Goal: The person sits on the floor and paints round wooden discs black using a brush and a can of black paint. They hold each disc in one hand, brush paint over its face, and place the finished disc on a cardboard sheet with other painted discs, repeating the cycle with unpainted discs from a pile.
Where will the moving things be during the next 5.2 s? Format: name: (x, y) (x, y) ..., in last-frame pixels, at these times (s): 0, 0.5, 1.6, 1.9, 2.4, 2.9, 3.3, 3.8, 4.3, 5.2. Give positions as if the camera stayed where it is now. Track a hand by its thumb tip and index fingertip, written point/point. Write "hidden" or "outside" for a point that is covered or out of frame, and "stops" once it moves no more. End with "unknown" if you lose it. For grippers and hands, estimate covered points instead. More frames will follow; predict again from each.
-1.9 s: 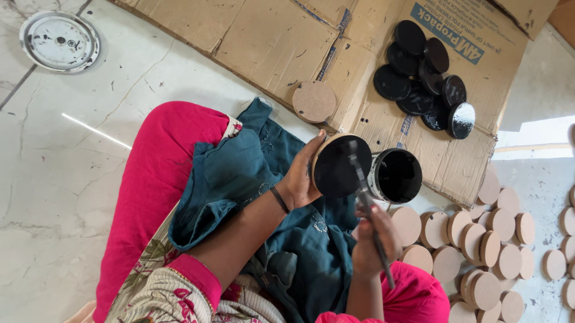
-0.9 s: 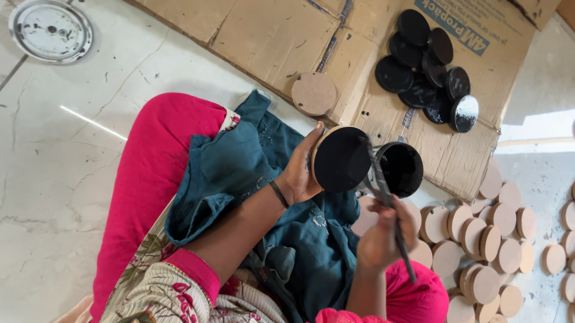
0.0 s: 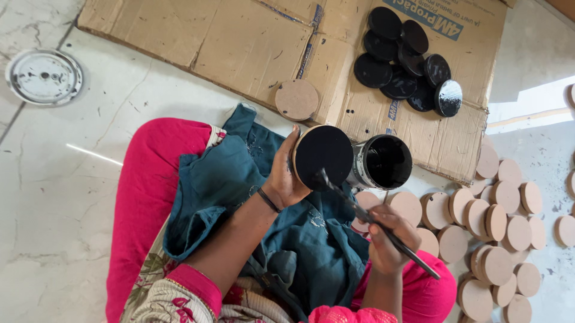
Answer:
round wooden disc: (323, 158) (321, 157) (337, 174) (319, 167) (313, 164) (318, 169) (322, 167) (330, 160) (330, 161) (327, 156)
black paintbrush: (377, 224) (399, 217) (395, 217) (375, 210) (346, 212) (359, 220) (375, 216) (358, 214) (360, 220) (368, 229)
left hand: (295, 127)/(330, 131) (293, 126)/(326, 131) (327, 213)/(322, 128) (304, 190)/(330, 142) (284, 168)/(319, 147) (287, 168)/(331, 150) (294, 164)/(335, 153) (297, 144)/(331, 143) (301, 143)/(334, 147) (298, 132)/(333, 138)
right hand: (377, 226)/(377, 219) (409, 224)/(403, 212) (409, 226)/(407, 212) (380, 218)/(379, 203) (342, 219)/(348, 204) (350, 223)/(357, 210) (371, 226)/(379, 210) (357, 217)/(362, 206) (357, 223)/(363, 208) (357, 225)/(363, 215)

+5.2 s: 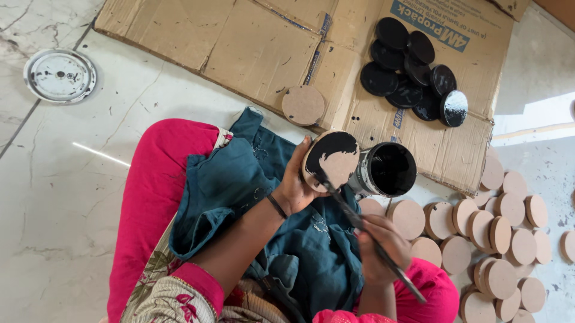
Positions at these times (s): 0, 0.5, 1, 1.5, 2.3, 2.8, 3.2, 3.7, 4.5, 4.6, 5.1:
black paintbrush: (370, 236) (387, 224) (373, 227) (368, 233) (381, 237) (390, 241) (392, 235) (374, 232) (373, 223) (354, 226) (361, 216)
left hand: (303, 137)/(337, 144) (303, 137)/(341, 143) (310, 139)/(343, 148) (307, 135)/(343, 147) (303, 135)/(341, 145) (299, 137)/(335, 139) (301, 139)/(337, 142) (301, 139)/(337, 141) (307, 150)/(339, 153) (310, 145)/(341, 149) (309, 145)/(341, 148)
right hand: (359, 232)/(365, 221) (378, 224)/(384, 213) (362, 222)/(370, 214) (354, 230)/(365, 221) (367, 229)/(378, 225) (375, 227)/(385, 221) (377, 227)/(386, 217) (366, 227)/(374, 220) (356, 220)/(367, 211) (346, 223)/(357, 214) (350, 217)/(362, 208)

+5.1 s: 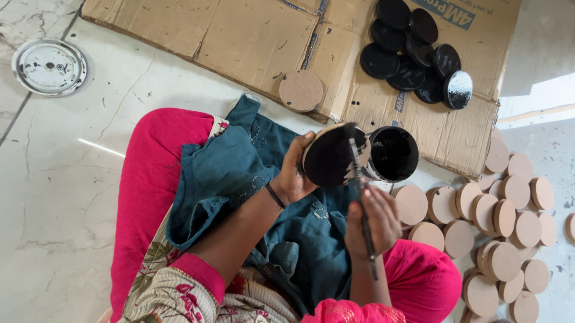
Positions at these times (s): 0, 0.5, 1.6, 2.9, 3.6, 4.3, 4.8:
round wooden disc: (336, 155) (323, 141) (325, 143) (320, 136) (326, 141) stops
black paintbrush: (362, 202) (364, 230) (372, 209) (372, 226) (372, 217) (375, 205) (374, 223)
left hand: (309, 132)/(342, 134) (291, 123)/(327, 119) (292, 124)/(331, 121) (284, 121)/(321, 115) (293, 123)/(331, 120) (299, 125)/(332, 122) (295, 123)/(328, 119)
right hand: (351, 204)/(363, 195) (355, 213)/(365, 211) (363, 201)/(372, 198) (362, 211)/(371, 213) (364, 203)/(373, 198) (370, 199)/(379, 193) (370, 206)/(376, 205)

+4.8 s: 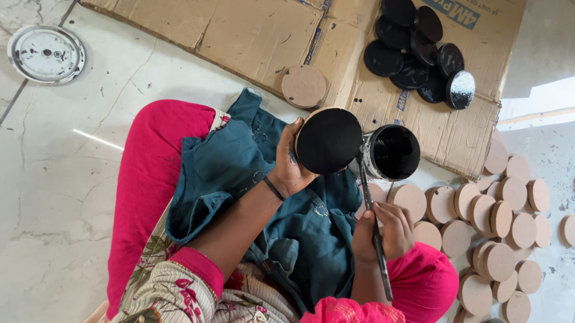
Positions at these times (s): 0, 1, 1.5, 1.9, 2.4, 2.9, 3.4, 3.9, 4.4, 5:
round wooden disc: (328, 141) (339, 153) (333, 148) (331, 150) (321, 143) (313, 155) (320, 152) (331, 148) (335, 150) (344, 153)
black paintbrush: (373, 221) (362, 206) (350, 218) (389, 211) (414, 197) (370, 154) (405, 161) (389, 169) (413, 163) (450, 191)
left hand: (296, 119)/(330, 115) (317, 130)/(345, 136) (310, 124)/(337, 128) (307, 126)/(337, 127) (307, 127)/(324, 123) (303, 147)/(308, 129) (321, 168)/(316, 122) (341, 178)/(324, 118) (341, 181)/(332, 117) (353, 187)/(331, 114)
right hand: (369, 204)/(375, 203) (353, 205)/(363, 193) (340, 212)/(351, 201) (381, 199)/(388, 191) (406, 184)/(409, 183) (365, 152)/(369, 151) (389, 156)/(392, 154) (385, 159)/(390, 155) (405, 153)/(411, 153) (458, 186)/(449, 183)

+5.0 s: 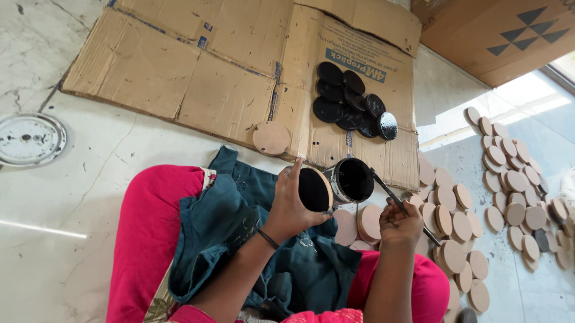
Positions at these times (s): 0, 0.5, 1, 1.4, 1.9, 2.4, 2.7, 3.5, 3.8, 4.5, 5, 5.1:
round wooden disc: (314, 189) (310, 191) (310, 190) (308, 192) (307, 194) (308, 192) (309, 194) (302, 184) (300, 182) (300, 181) stops
black paintbrush: (402, 206) (394, 211) (375, 223) (363, 230) (377, 238) (373, 228) (377, 235) (369, 231) (370, 241) (357, 237) stops
left hand: (327, 217)/(297, 158) (315, 220)/(304, 160) (310, 212)/(315, 168) (307, 213)/(317, 175) (304, 215)/(318, 180) (308, 212)/(316, 174) (307, 216)/(319, 178) (310, 211)/(302, 160) (313, 209)/(296, 155) (313, 207)/(293, 154) stops
right hand: (407, 201)/(400, 200) (404, 213)/(397, 212) (374, 215)/(370, 213) (356, 221)/(358, 218) (365, 221)/(367, 222) (366, 220)/(366, 218) (366, 219)/(366, 220) (359, 223)/(360, 221) (361, 225)/(364, 226) (348, 222)/(351, 221) (345, 225)/(346, 221) (347, 225)/(347, 221)

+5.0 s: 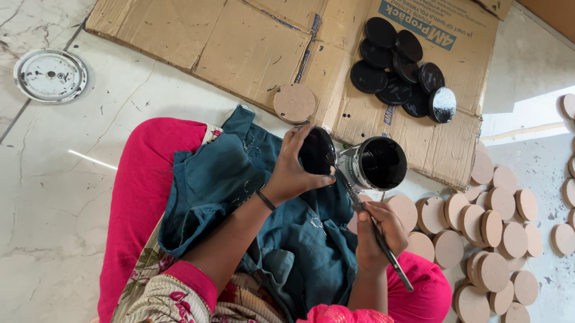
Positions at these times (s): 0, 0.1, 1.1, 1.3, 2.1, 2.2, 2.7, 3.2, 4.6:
black paintbrush: (374, 228) (374, 227) (367, 228) (370, 224) (366, 217) (361, 224) (373, 235) (376, 228) (380, 235)
left hand: (330, 181)/(314, 123) (331, 182)/(314, 122) (328, 184)/(315, 124) (327, 178)/(306, 120) (330, 187)/(310, 123) (328, 186)/(309, 122) (322, 181)/(307, 121) (323, 181)/(306, 120) (329, 184)/(302, 118)
right hand: (363, 211)/(365, 207) (365, 211)/(366, 206) (359, 211)/(364, 209) (362, 210)/(368, 207) (354, 209)/(363, 203) (353, 210)/(361, 206) (359, 212)/(367, 212) (363, 212)/(372, 210) (371, 213)/(378, 217)

